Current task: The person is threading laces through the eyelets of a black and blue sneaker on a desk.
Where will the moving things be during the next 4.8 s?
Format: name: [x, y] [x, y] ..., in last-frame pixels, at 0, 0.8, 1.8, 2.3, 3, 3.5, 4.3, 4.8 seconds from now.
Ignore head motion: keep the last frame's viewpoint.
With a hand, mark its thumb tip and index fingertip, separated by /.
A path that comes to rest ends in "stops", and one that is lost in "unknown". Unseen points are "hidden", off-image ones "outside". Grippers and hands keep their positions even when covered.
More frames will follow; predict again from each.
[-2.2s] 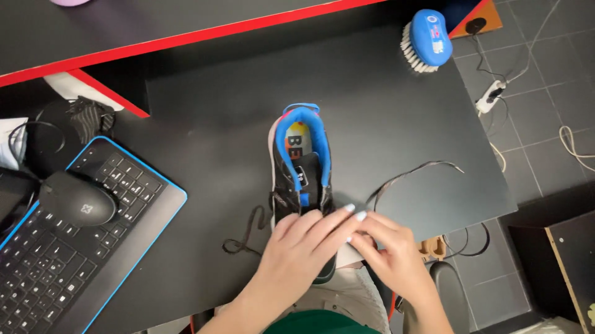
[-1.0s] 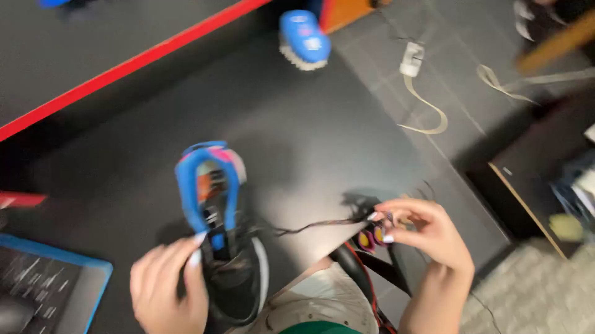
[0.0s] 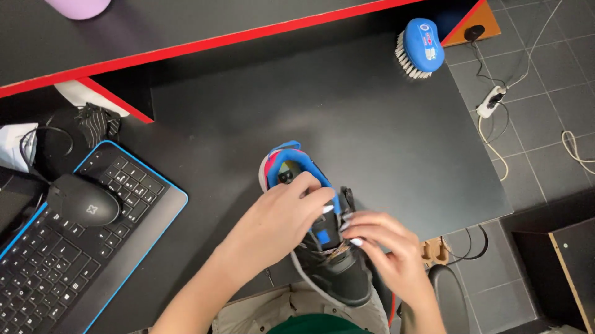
black and blue sneaker: [318, 225] [310, 224] [308, 220] stops
dark speckled shoelace: [342, 232] [337, 227] [333, 234] [331, 235] [301, 240] [267, 246] [303, 241] [304, 243]
left hand: [312, 205]/[316, 207] [318, 209]/[314, 215] [306, 237]/[318, 226] [311, 235]/[309, 232] [222, 235]/[221, 239] [80, 259]/[75, 255] [275, 239]/[277, 234] [283, 248]/[286, 246]
right hand: [359, 236]/[346, 236] [342, 238]/[337, 233] [345, 234]/[330, 229] [335, 237]/[328, 236] [321, 253]/[346, 210] [323, 252]/[347, 209] [327, 248]/[334, 216] [326, 247]/[336, 224]

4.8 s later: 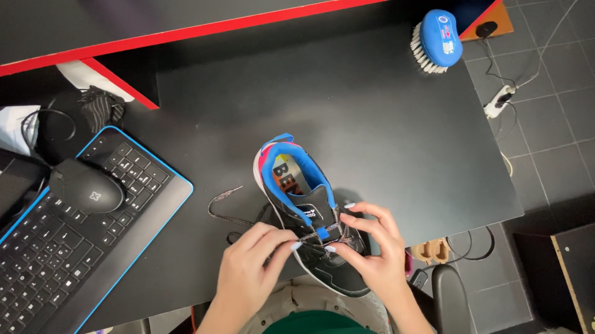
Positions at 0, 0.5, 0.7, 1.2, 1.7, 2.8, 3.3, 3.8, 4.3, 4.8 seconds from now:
dark speckled shoelace: [311, 238] [284, 236] [279, 256] [295, 257] [304, 249] [319, 244] [314, 246] stops
left hand: [290, 242]/[293, 240] [219, 280]/[227, 273] [270, 302]/[266, 309] [221, 281]/[231, 277] [296, 285]/[305, 279] [289, 231]/[308, 215] [294, 224]/[299, 227] [297, 224]/[306, 221] [295, 223]/[303, 225] [296, 229]/[299, 228]
right hand: [333, 242]/[344, 219] [318, 273]/[322, 250] [276, 313]/[267, 291] [363, 260]/[355, 256] [326, 294]/[320, 280] [349, 231]/[341, 230] [327, 219]/[314, 218] [322, 220]/[313, 222] [319, 217]/[311, 217] [323, 227]/[316, 199]

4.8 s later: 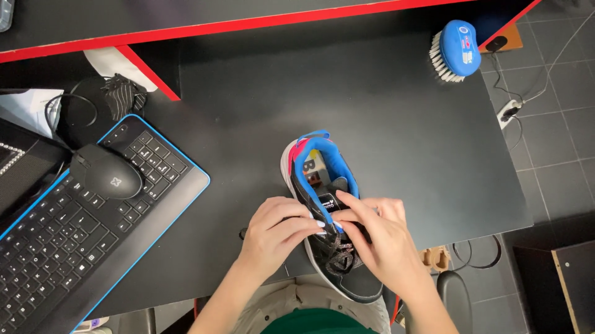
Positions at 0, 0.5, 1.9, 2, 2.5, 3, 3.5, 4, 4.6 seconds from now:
black and blue sneaker: [328, 215] [328, 212] [338, 210] [340, 211] [338, 202] [332, 205] [327, 207] [327, 203] [318, 197]
dark speckled shoelace: [337, 243] [334, 241] [333, 225] [335, 226] [335, 221] [330, 225] [302, 221] [274, 234] [261, 211]
left hand: [317, 224]/[319, 223] [298, 216]/[308, 218] [310, 208]/[304, 214] [311, 210]/[308, 214] [309, 210]/[311, 213] [288, 201]/[293, 197] [281, 227]/[288, 231] [172, 251]/[187, 250] [191, 265]/[201, 265]
right hand: [343, 224]/[338, 196] [358, 221]/[342, 199] [368, 218]/[361, 206] [370, 213]/[361, 195] [363, 183]/[357, 178] [362, 190]/[356, 178] [319, 238]/[320, 222] [309, 232]/[306, 233] [277, 260]/[272, 243]

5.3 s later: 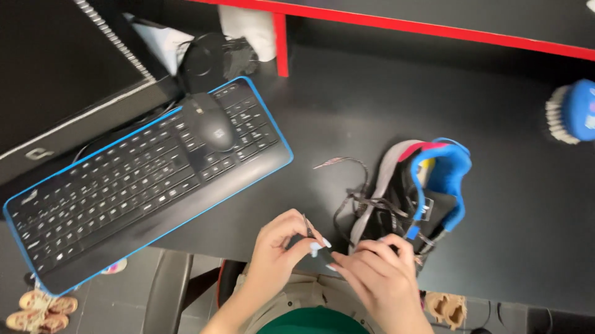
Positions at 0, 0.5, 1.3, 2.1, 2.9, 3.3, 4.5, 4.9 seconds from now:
black and blue sneaker: [409, 209] [409, 209] [423, 225] [422, 234] [417, 234] [407, 233] [416, 236] [410, 236]
dark speckled shoelace: [358, 218] [396, 233] [404, 241] [392, 246] [398, 254] [405, 260] [399, 260] [404, 252]
left hand: [318, 241]/[321, 250] [366, 238]/[390, 238] [397, 239]/[405, 231] [377, 252]/[389, 243] [398, 249]/[404, 248] [404, 246]/[411, 248] [419, 246]/[441, 215] [399, 242]/[428, 215]
right hand: [335, 264]/[337, 259] [445, 226]/[441, 205] [454, 219]/[447, 215] [449, 226]/[439, 221] [445, 227]/[434, 223] [444, 260]/[458, 243] [428, 258]/[424, 254] outside/[586, 277]

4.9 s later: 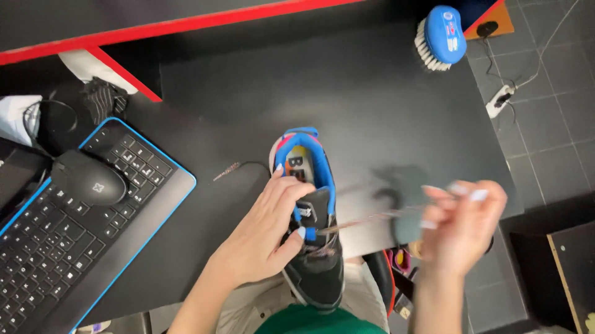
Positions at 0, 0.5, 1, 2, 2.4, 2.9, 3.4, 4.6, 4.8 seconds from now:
black and blue sneaker: [309, 219] [289, 221] [292, 220] [290, 221] [291, 224] [297, 227] [296, 228] stops
dark speckled shoelace: [335, 228] [330, 230] [301, 238] [302, 242] [302, 242] [302, 242] [320, 231] [297, 243] [307, 241]
left hand: [297, 230]/[315, 194] [276, 212]/[293, 190] [281, 239]/[272, 224] [269, 209]/[282, 178] [281, 204]/[275, 205] [281, 213]/[282, 199] [279, 210]/[276, 197] [232, 265]/[243, 261] [295, 240]/[297, 232]
right hand: [478, 193]/[474, 193] [520, 187]/[522, 187] [321, 236]/[321, 228] [302, 198]/[293, 198] [308, 197]/[296, 195] [384, 173]/[391, 158] [387, 191]/[384, 196] [330, 219]/[309, 207] [327, 222]/[308, 210]

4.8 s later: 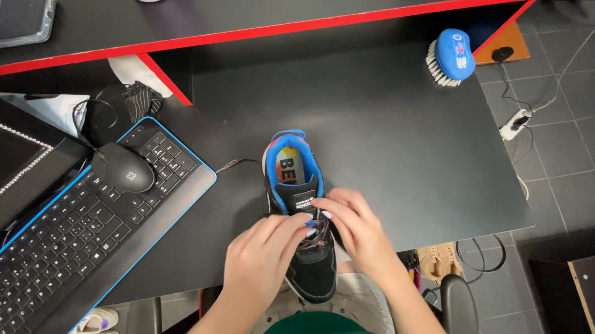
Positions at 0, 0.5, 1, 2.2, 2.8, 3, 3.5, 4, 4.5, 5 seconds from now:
black and blue sneaker: [300, 217] [296, 215] [293, 214] [295, 215] [294, 216] [295, 217] [297, 212] [291, 214] stops
dark speckled shoelace: [314, 234] [308, 230] [301, 230] [307, 231] [306, 232] [307, 233] [314, 217] [324, 218] [291, 231] [291, 231]
left hand: [303, 228]/[305, 220] [285, 212]/[296, 212] [281, 209]/[292, 209] [299, 208]/[307, 208] [300, 206]/[309, 190] [305, 204]/[316, 189] [298, 223]/[306, 196] [278, 209]/[285, 213] [278, 200]/[275, 182] [275, 197]/[279, 180]
right hand: [334, 215]/[316, 202] [331, 209]/[316, 204] [332, 208]/[314, 205] [332, 209]/[314, 206] [322, 218]/[319, 208] [323, 218]/[322, 211] [385, 196]/[388, 196] [502, 175]/[509, 174] [315, 196]/[311, 171] [311, 185]/[304, 189]

